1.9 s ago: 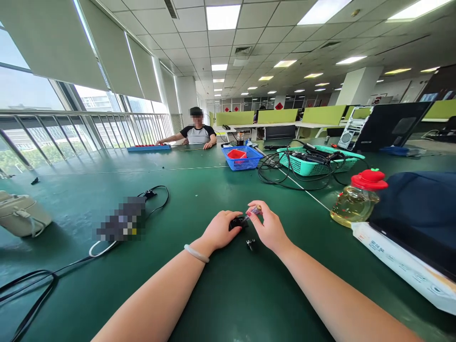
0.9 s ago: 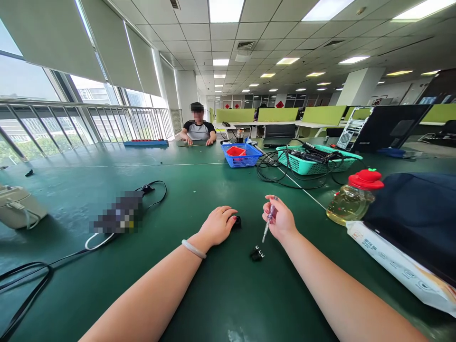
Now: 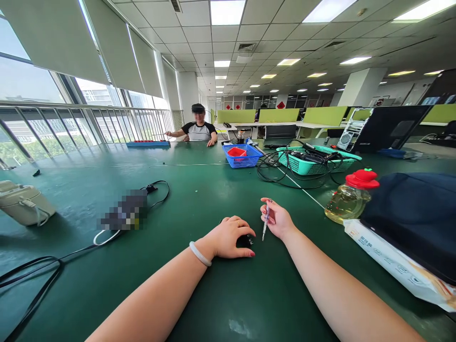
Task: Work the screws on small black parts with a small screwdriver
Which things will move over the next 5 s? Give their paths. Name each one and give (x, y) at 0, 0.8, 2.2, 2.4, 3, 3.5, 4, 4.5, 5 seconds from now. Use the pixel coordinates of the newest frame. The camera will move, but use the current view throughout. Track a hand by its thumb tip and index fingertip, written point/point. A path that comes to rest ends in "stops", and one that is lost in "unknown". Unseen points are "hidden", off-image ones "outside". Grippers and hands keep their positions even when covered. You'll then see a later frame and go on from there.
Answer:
black plastic housing: (242, 241) (168, 260) (112, 254) stops
small black insert with metal pins: (249, 241) hidden (88, 236) (101, 238) hidden hidden hidden hidden (98, 250)
black plastic housing: hidden hidden (91, 265) (91, 265) hidden hidden hidden (86, 275) hidden
left hand: (254, 256)/(256, 238) (173, 252)/(180, 251) (84, 241)/(88, 227) (98, 239)/(103, 228) (109, 240)/(111, 236) (108, 241)/(112, 236) (116, 244)/(120, 239) (93, 271)/(95, 252) unknown

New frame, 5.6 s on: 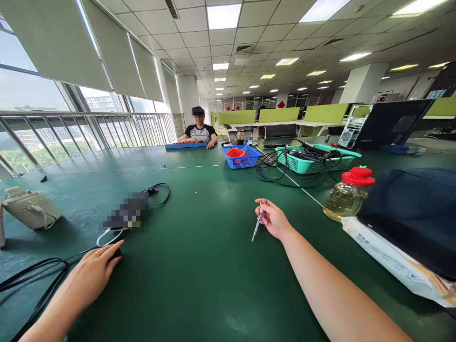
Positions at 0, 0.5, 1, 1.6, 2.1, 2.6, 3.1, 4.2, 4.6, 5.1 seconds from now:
small screwdriver: (258, 221) (258, 221) (258, 223) (259, 222) (259, 221) (260, 213) (258, 216) (247, 216) (245, 224) (239, 232)
black plastic housing: hidden hidden hidden hidden (102, 262) (154, 243) (231, 218) (227, 220) stops
left hand: (119, 255)/(122, 242) (114, 254)/(119, 243) (112, 251)/(117, 244) (110, 252)/(116, 241) (108, 256)/(110, 249) (157, 247)/(162, 237) (230, 222)/(237, 216) (230, 227)/(230, 217) stops
right hand: (258, 203)/(257, 203) (258, 203)/(257, 203) (259, 203)/(257, 203) (258, 203)/(257, 202) (258, 202)/(257, 203) (252, 196)/(254, 213) (247, 201)/(258, 220) (240, 214)/(242, 221) (238, 217)/(240, 229) (231, 232)/(239, 239)

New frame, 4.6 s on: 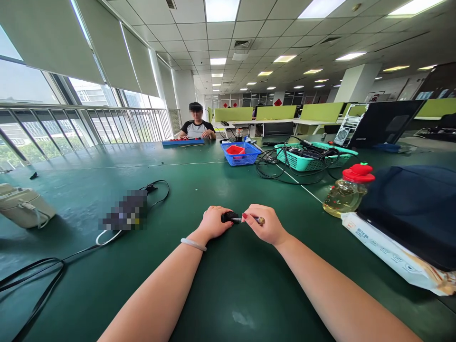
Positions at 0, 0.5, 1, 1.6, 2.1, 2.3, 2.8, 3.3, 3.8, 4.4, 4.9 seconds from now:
small screwdriver: (249, 219) (243, 228) (241, 232) (240, 232) (240, 231) (242, 228) (247, 221) (242, 231) (235, 235) (227, 238) (242, 223)
right hand: (242, 213)/(244, 225) (235, 228)/(243, 235) (234, 230)/(242, 236) (232, 229)/(239, 234) (233, 227)/(239, 232) (235, 225)/(241, 231) (238, 224)/(250, 231) (233, 237)/(249, 241) (225, 242)/(238, 242) (219, 240)/(227, 244) (236, 220)/(241, 231)

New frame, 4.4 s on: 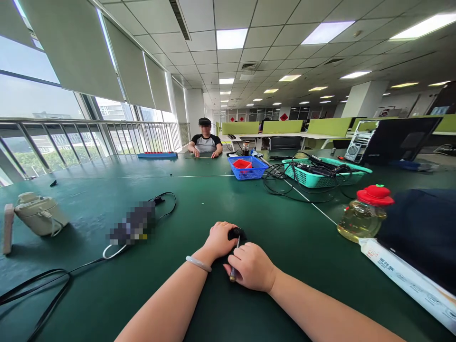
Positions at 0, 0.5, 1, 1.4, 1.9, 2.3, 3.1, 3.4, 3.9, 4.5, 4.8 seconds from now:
small screwdriver: (235, 259) (251, 244) (256, 244) (254, 246) (254, 247) (253, 248) (253, 246) (253, 248) (253, 249) (263, 232) (263, 234)
right hand: (227, 261)/(235, 266) (245, 240)/(250, 253) (248, 238)/(257, 254) (247, 241)/(255, 257) (246, 240)/(255, 256) (245, 241)/(254, 257) (245, 241)/(253, 255) (245, 242)/(253, 256) (245, 242)/(253, 256) (259, 222)/(259, 239) (256, 225)/(257, 239)

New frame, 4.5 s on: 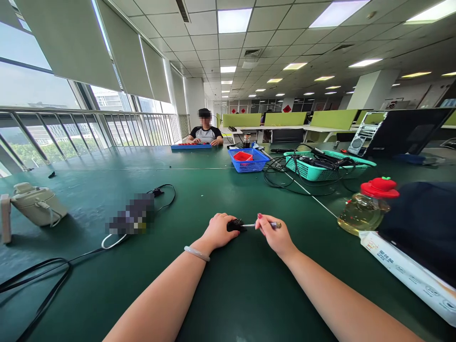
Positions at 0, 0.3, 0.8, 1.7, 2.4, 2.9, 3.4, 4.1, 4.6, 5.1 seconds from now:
small screwdriver: (261, 225) (261, 227) (260, 228) (259, 233) (267, 222) (267, 222) (267, 222) (263, 229) (257, 240) (257, 242)
right hand: (258, 214)/(257, 231) (255, 217)/(255, 231) (256, 222)/(256, 222) (255, 230)/(254, 232) (263, 214)/(267, 221) (266, 213)/(270, 219) (264, 207)/(267, 221) (257, 219)/(259, 234) (252, 232)/(254, 245) (252, 235)/(253, 247)

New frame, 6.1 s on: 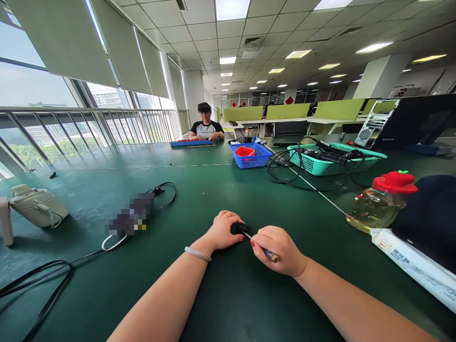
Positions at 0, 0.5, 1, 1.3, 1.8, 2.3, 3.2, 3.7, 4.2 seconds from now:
small screwdriver: (261, 247) (262, 250) (261, 249) (260, 250) (267, 232) (272, 222) (264, 235) (266, 234) (263, 230)
small black insert with metal pins: hidden hidden hidden hidden (249, 223) (258, 214) stops
right hand: (254, 241)/(258, 254) (254, 242)/(258, 254) (251, 246)/(258, 255) (248, 248)/(258, 255) (260, 224)/(265, 240) (263, 209)/(265, 226) (258, 226)/(261, 242) (258, 223)/(261, 240) (253, 222)/(257, 235)

